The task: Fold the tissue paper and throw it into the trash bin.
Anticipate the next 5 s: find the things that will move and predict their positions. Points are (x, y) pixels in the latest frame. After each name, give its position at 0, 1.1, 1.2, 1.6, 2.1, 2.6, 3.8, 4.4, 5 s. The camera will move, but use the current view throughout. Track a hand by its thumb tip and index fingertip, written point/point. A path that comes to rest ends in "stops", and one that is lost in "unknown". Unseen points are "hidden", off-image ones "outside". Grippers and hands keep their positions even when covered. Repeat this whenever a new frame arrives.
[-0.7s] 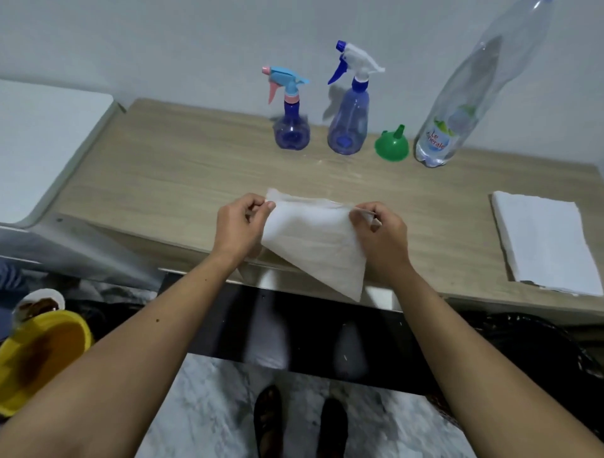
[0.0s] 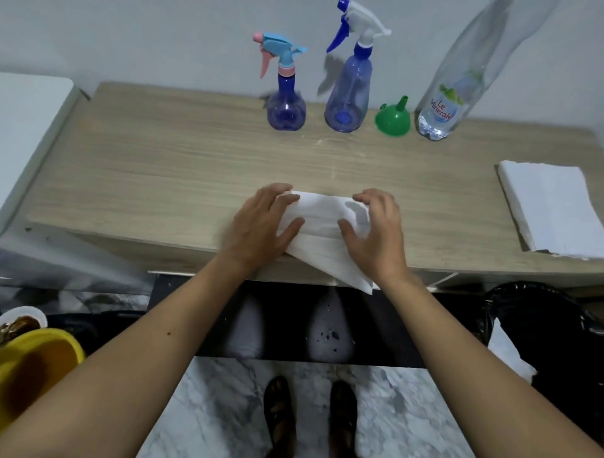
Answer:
folded white tissue paper: (325, 232) (261, 209) (260, 204) (266, 177) (305, 161) (358, 167) (450, 222) (412, 248) (394, 266)
left hand: (297, 217)/(290, 197) (245, 222)/(235, 190) (244, 218)/(235, 184) (253, 186)/(242, 156) (294, 168)/(282, 142) (349, 173)/(338, 144) (438, 232)/(425, 198) (396, 256)/(389, 222) (372, 270)/(373, 262)
right hand: (345, 222)/(358, 200) (271, 226)/(280, 198) (270, 219)/(277, 189) (280, 187)/(284, 158) (320, 171)/(323, 145) (377, 177)/(378, 154) (468, 240)/(476, 214) (421, 266)/(435, 238) (424, 277)/(414, 267)

